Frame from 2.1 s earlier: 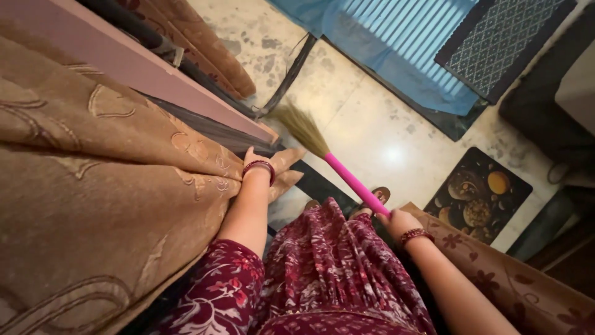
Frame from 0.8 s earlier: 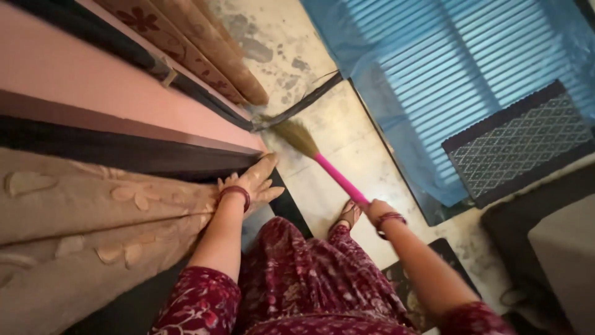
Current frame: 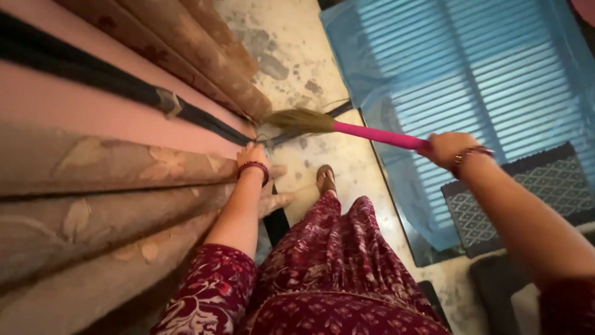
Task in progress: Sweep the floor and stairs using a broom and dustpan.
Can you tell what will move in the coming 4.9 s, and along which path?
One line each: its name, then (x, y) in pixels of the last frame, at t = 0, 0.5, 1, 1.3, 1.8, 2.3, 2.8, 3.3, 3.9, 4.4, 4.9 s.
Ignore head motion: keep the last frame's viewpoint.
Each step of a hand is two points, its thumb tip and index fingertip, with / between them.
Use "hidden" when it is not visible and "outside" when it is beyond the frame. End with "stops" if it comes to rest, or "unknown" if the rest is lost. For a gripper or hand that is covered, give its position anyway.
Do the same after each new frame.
grass broom with pink handle: (337, 127) (301, 112) (311, 121) (322, 77) (334, 97) (329, 56) (364, 47) (313, 90) (304, 27) (294, 18) (344, 20)
brown floral curtain: (112, 209) (142, 156) stops
brown floral curtain: (181, 51) (141, 4) outside (151, 11) (160, 33) (168, 27) (169, 14) (148, 8) (160, 122) (167, 116) (167, 109)
left hand: (263, 154)/(262, 153) (212, 97)/(208, 82) (244, 78)/(241, 71) (231, 77)/(229, 71) (252, 77)/(246, 70) (269, 75)/(264, 68) (281, 74)/(277, 67) (249, 39)/(241, 20) (213, 76)/(216, 85) (229, 90)/(228, 96) (247, 86)/(227, 80)
right hand: (417, 152)/(435, 151) (360, 126)/(372, 127) (351, 133)/(358, 135) (363, 101)/(371, 106) (384, 112)/(389, 116) (388, 79)/(400, 83) (409, 67)/(417, 70) (365, 93)/(370, 96) (345, 40)/(352, 45) (343, 48)/(353, 56) (385, 48)/(388, 52)

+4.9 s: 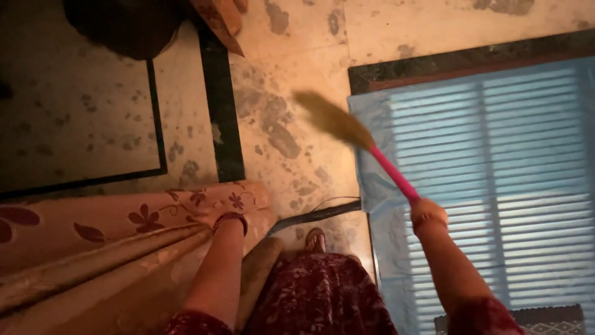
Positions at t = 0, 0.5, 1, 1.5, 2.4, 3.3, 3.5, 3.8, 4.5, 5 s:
grass broom with pink handle: (375, 151) (294, 150) (369, 107) (340, 72) (336, 23) (398, 47) (441, 8) outside outside outside
brown floral curtain: (121, 256) (104, 233) (198, 237) stops
left hand: (238, 215)/(214, 200) (271, 172)/(267, 163) (273, 138)/(274, 127) (311, 69)/(311, 61) outside outside outside outside outside outside
right hand: (417, 208)/(419, 210) (349, 194)/(356, 196) (395, 161)/(398, 169) (382, 149)/(390, 159) (353, 77)/(356, 88) (392, 96)/(393, 112) (415, 61)/(413, 80) outside/(388, 10) outside outside

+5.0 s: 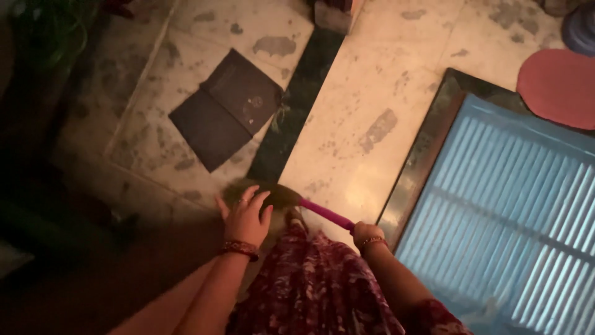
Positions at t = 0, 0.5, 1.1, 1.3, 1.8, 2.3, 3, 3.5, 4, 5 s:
grass broom with pink handle: (304, 202) (341, 106) (375, 77) (398, 48) outside (494, 47) (391, 238) (308, 258) (345, 158) (278, 222)
left hand: (269, 205)/(266, 194) (242, 128)/(241, 121) (251, 42)/(252, 36) (261, 5)/outside outside outside outside (393, 42)/(409, 45) (380, 71)/(396, 76) (383, 73)/(396, 80)
right hand: (351, 230)/(360, 231) (356, 146)/(361, 154) (380, 118)/(386, 131) (400, 100)/(405, 119) (445, 65)/(441, 92) (418, 110)/(400, 125) (316, 215)/(304, 205) (283, 231)/(279, 231) (301, 156)/(298, 163) (241, 198)/(228, 201)

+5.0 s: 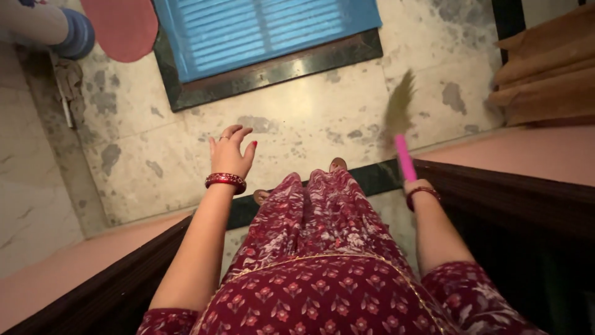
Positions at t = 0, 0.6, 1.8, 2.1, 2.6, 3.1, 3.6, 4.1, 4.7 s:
grass broom with pink handle: (400, 139) (304, 150) (352, 89) outside (291, 67) outside (265, 27) outside outside
left hand: (254, 143)/(251, 131) (239, 151)/(236, 138) (309, 84)/(304, 69) (308, 54)/(305, 41) (258, 16)/(253, 5) outside outside outside outside
right hand: (406, 180)/(414, 188) (345, 181)/(353, 182) (422, 125)/(429, 127) (426, 67)/(430, 81) (343, 89)/(349, 93) outside/(385, 0) (318, 35)/(322, 39) outside outside

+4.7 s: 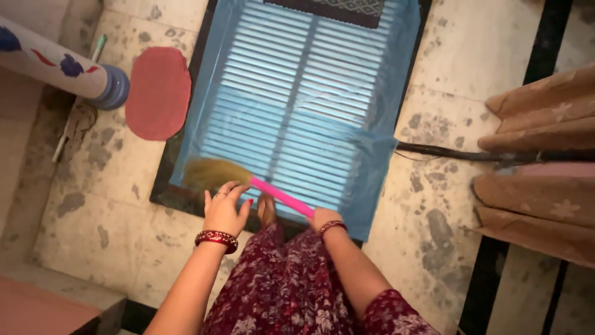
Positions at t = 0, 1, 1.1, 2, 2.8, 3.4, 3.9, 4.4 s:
grass broom with pink handle: (254, 181) (232, 77) (257, 55) outside outside outside outside outside
left hand: (249, 201)/(248, 187) (223, 70)/(225, 61) (223, 58)/(224, 49) outside outside outside outside outside
right hand: (307, 220)/(317, 218) (277, 122)/(289, 126) (293, 115)/(303, 123) (284, 49)/(295, 58) (290, 29)/(302, 39) outside/(348, 19) outside (269, 14)/(280, 29)

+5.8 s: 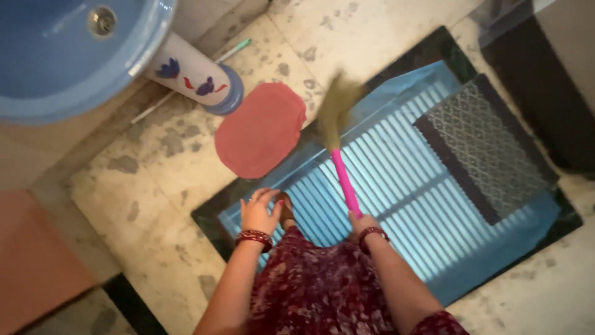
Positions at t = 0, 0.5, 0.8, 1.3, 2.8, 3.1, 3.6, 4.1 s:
grass broom with pink handle: (336, 153) (298, 107) (292, 87) (291, 92) (304, 94) (337, 81) outside outside
pink oval mat: (260, 129) (260, 129) (260, 129) (263, 130) (264, 128) (266, 109) (296, 37) outside
left hand: (280, 202)/(278, 191) (251, 178)/(247, 172) (251, 174)/(246, 170) (247, 176)/(238, 176) (242, 156)/(239, 161) (255, 106)/(252, 109) (285, 1)/(281, 4) outside
right hand: (348, 211)/(355, 222) (296, 172)/(300, 175) (289, 147)/(292, 153) (290, 148)/(297, 147) (312, 149)/(315, 153) (346, 148)/(347, 154) (396, 89)/(395, 104) outside

